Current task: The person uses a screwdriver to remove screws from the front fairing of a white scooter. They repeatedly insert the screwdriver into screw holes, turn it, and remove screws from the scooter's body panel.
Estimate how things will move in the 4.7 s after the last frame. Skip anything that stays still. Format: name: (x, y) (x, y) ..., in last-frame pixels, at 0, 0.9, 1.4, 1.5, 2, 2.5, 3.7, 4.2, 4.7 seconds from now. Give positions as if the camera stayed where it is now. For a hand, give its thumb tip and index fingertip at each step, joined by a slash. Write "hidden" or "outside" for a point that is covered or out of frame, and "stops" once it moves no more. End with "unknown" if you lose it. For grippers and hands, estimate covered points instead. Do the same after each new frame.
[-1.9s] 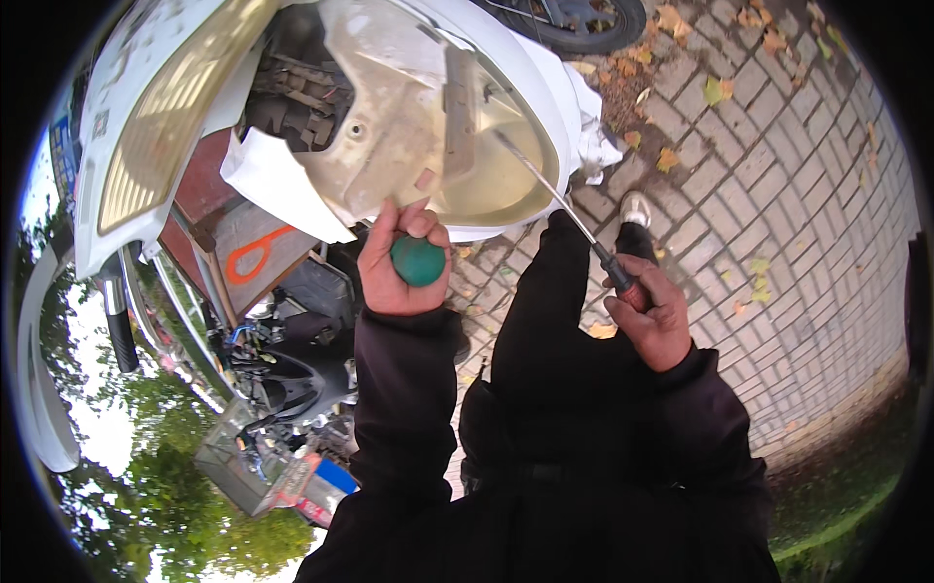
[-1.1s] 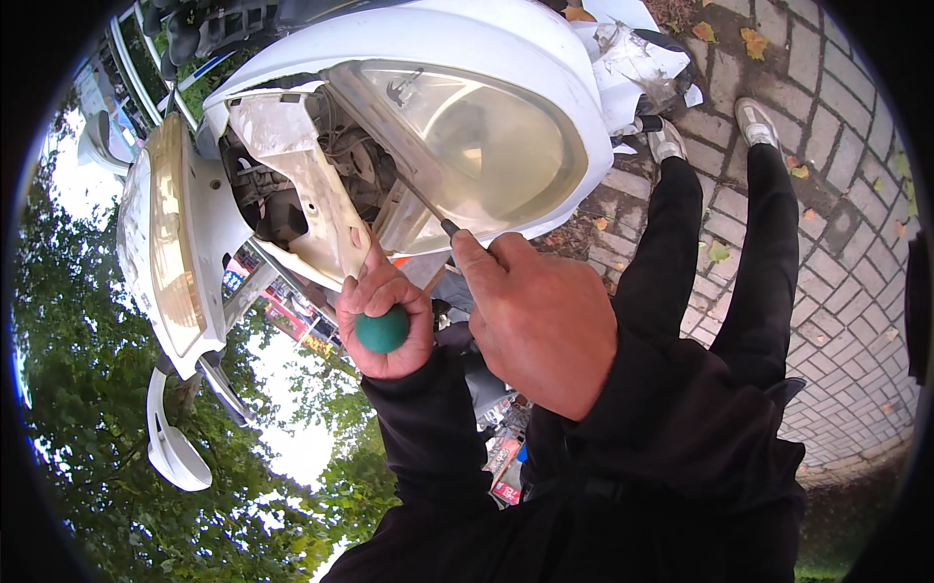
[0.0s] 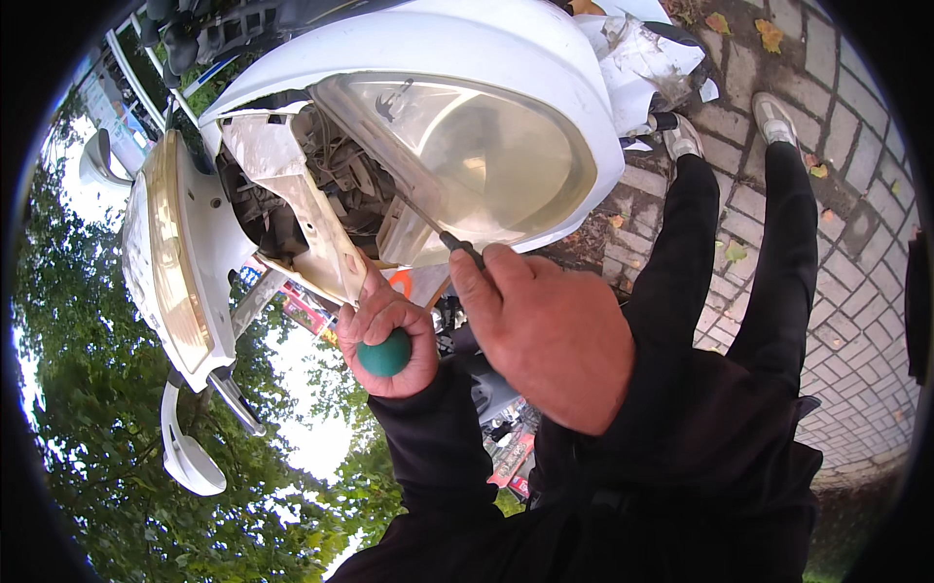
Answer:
long screwdriver with red and black handle: (444, 236) (449, 233) (442, 237) (439, 217) (380, 178) (386, 168) (284, 143) (249, 90) (257, 171)
short screwdriver with green handle: (384, 353) (395, 355) (389, 363) (388, 363) (386, 367) (400, 369) (494, 269) hidden hidden
dirty beige plastic fairing panel: (304, 200) (305, 189) (294, 179) (292, 175) (297, 178) (303, 184) (303, 203) stops
left hand: (336, 301)/(353, 247) (352, 303)/(356, 257) (358, 305)/(370, 271) (359, 306)/(368, 277) (360, 317)/(381, 289) (372, 314)/(391, 282) (454, 222)/(475, 205) (414, 167)/(383, 153) (386, 167)/(364, 153)
right hand: (499, 314)/(482, 259) (513, 314)/(480, 251) (520, 328)/(471, 253) (514, 307)/(463, 227) (418, 256)/(397, 194) (447, 236)/(409, 182) (233, 146)/(246, 109) (175, 91)/(211, 54) (213, 163)/(223, 148)

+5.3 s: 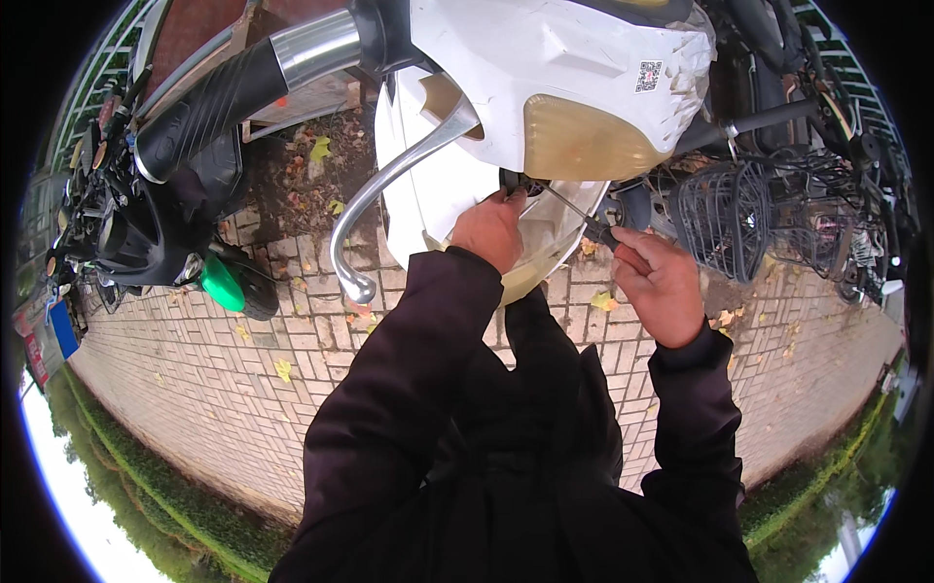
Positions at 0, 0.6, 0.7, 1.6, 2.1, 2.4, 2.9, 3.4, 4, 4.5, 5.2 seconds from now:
long screwdriver with red and black handle: (587, 220) (582, 214) (575, 216) (595, 222) (597, 220) (596, 228) (599, 224) (591, 189) (592, 194) (595, 187) (579, 191)
short screwdriver with green handle: (517, 214) hidden hidden (507, 224) (507, 222) (487, 227) (503, 225) (499, 219) (495, 212) (511, 268) (525, 217)
left hand: (511, 227)/(519, 192) (504, 232)/(510, 193) (503, 236)/(508, 195) (494, 230)/(511, 192) (495, 229)/(514, 193) (481, 231)/(499, 197) (495, 233)/(508, 202) (502, 236)/(513, 193) (497, 230)/(497, 200) (518, 258)/(512, 237) (522, 232)/(520, 201)
right hand: (625, 264)/(619, 233) (613, 244)/(604, 219) (608, 251)/(600, 227) (625, 261)/(621, 238) (626, 265)/(621, 234) (624, 272)/(618, 242) (630, 264)/(625, 241) (628, 211)/(615, 195) (628, 216)/(619, 198) (634, 205)/(627, 184) (609, 210)/(608, 201)

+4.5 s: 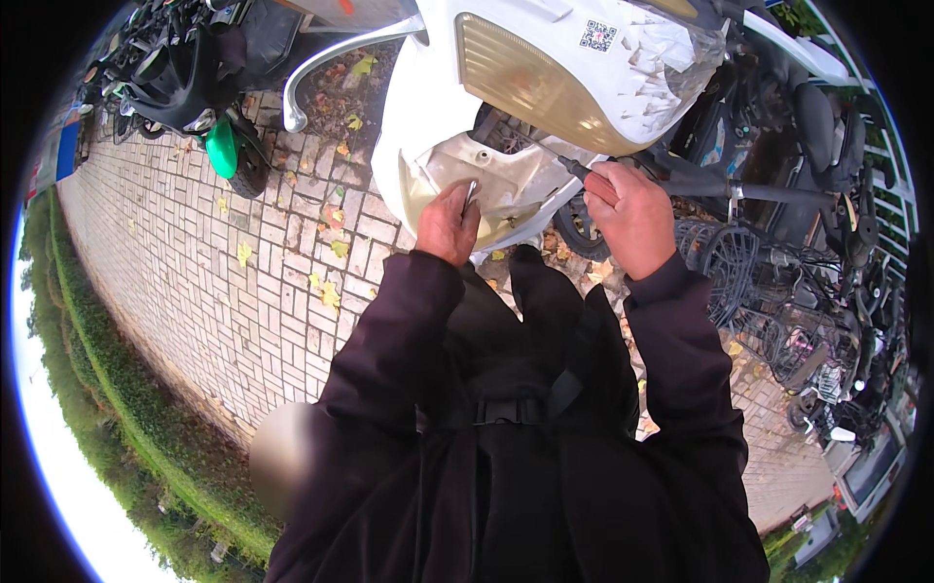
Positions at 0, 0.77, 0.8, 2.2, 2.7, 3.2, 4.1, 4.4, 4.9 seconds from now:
long screwdriver with red and black handle: (563, 160) (545, 156) (545, 155) (468, 277) (464, 271) (469, 254) (459, 270) (439, 272) (443, 269)
short screwdriver with green handle: (464, 211) (497, 174) (493, 171) (448, 288) (447, 280) (449, 260) (445, 282) (424, 291) (429, 280)
left hand: (473, 205)/(476, 184) (489, 186)/(499, 159) (489, 184)/(498, 158) (471, 291)/(470, 295) (472, 284)/(468, 289) (474, 263)/(471, 268) (467, 280)/(464, 286) (446, 290)/(445, 293) (450, 279)/(449, 285)
right hand: (595, 191)/(596, 170) (567, 184)/(569, 176) (568, 186)/(570, 177) (520, 173)/(500, 136) (517, 185)/(514, 161) (511, 191)/(505, 164) (487, 119)/(483, 108) (489, 113)/(485, 102) (492, 112)/(485, 101)

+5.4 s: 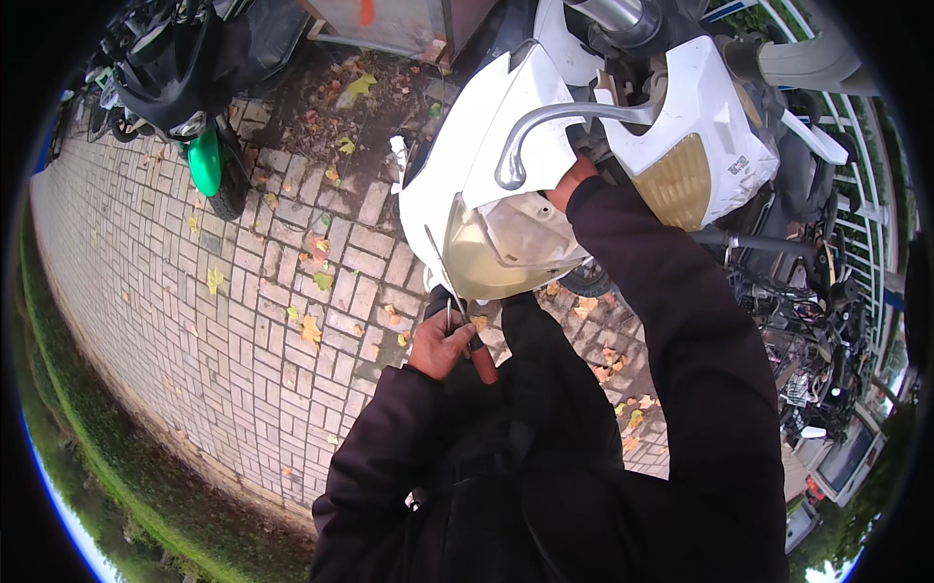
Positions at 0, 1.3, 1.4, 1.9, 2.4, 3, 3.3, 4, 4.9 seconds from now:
long screwdriver with red and black handle: (464, 316) (472, 307) (470, 306) (466, 300) (463, 308) (474, 321) (524, 305) (610, 260) (637, 261)
short screwdriver with green handle: (448, 329) hidden hidden hidden hidden (451, 323) (499, 345) (535, 214) (529, 214)
left hand: (472, 328)/(468, 333) (480, 316)/(479, 316) (477, 315)/(477, 316) (479, 315)/(479, 313) (472, 315)/(471, 314) (474, 320)/(472, 327) (515, 311)/(515, 317) (522, 226)/(543, 204) (521, 214)/(540, 199)
right hand: (540, 167)/(528, 152) (551, 228)/(551, 198) (548, 230)/(548, 199) (533, 222)/(529, 192) (532, 222)/(541, 202) (510, 209)/(525, 193) (544, 319)/(553, 287) (622, 301)/(617, 271) (662, 295)/(651, 269)

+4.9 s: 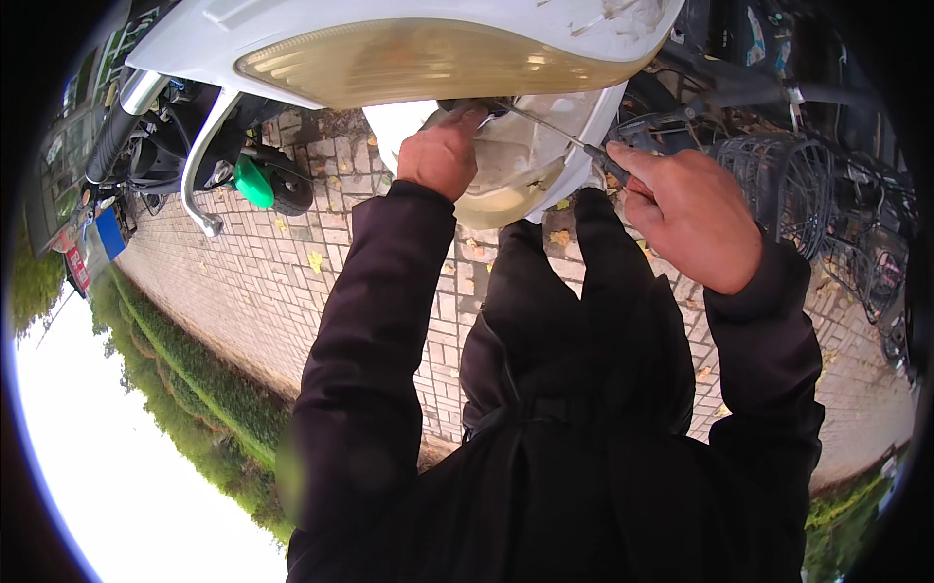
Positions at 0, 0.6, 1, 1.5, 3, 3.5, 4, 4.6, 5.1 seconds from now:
long screwdriver with red and black handle: (588, 150) (590, 151) (584, 152) (583, 156) (610, 152) (580, 125) (541, 123) (542, 113) (537, 111)
short screwdriver with green handle: (476, 133) (474, 126) (458, 128) (478, 205) (487, 147) (496, 159) (489, 131) stops
left hand: (463, 138)/(484, 111) (467, 141)/(482, 103) (473, 133)/(477, 105) (468, 177)/(471, 155) (485, 109)/(489, 103) (493, 169)/(494, 143) (478, 146)/(483, 123) stops
right hand: (643, 190)/(621, 154) (639, 195)/(623, 157) (636, 195)/(616, 158) (628, 196)/(615, 156) (652, 214)/(647, 173) (635, 164)/(624, 136) (581, 152)/(576, 122) (569, 135)/(567, 117) (570, 127)/(570, 120)

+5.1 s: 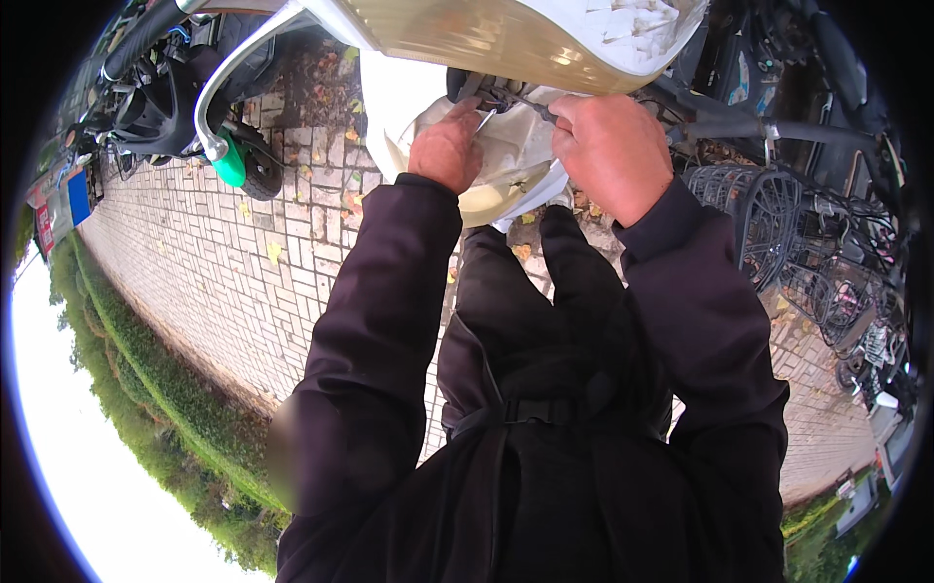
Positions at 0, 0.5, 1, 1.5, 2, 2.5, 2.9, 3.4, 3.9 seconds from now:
long screwdriver with red and black handle: (540, 111) (552, 120) (515, 215) (461, 222) (412, 177) (434, 157) (452, 144) (467, 137) (465, 143)
short screwdriver with green handle: (477, 133) (454, 145) (500, 246) (473, 291) (514, 258) (504, 154) (507, 234) (498, 243) (511, 268)
left hand: (468, 145)/(479, 121) (465, 139)/(467, 126) (481, 187)/(518, 217) (485, 239)/(511, 250) (403, 218)/(419, 183) (421, 155)/(451, 132) (429, 132)/(471, 106) (446, 124)/(488, 97) (446, 123)/(478, 98)
right hand: (568, 128)/(568, 123) (588, 152)/(589, 143) (536, 248)/(528, 233) (458, 305)/(474, 275) (534, 251)/(515, 230) (483, 159)/(508, 135) (498, 232)/(511, 217) (482, 234)/(491, 230) (498, 258)/(507, 255)

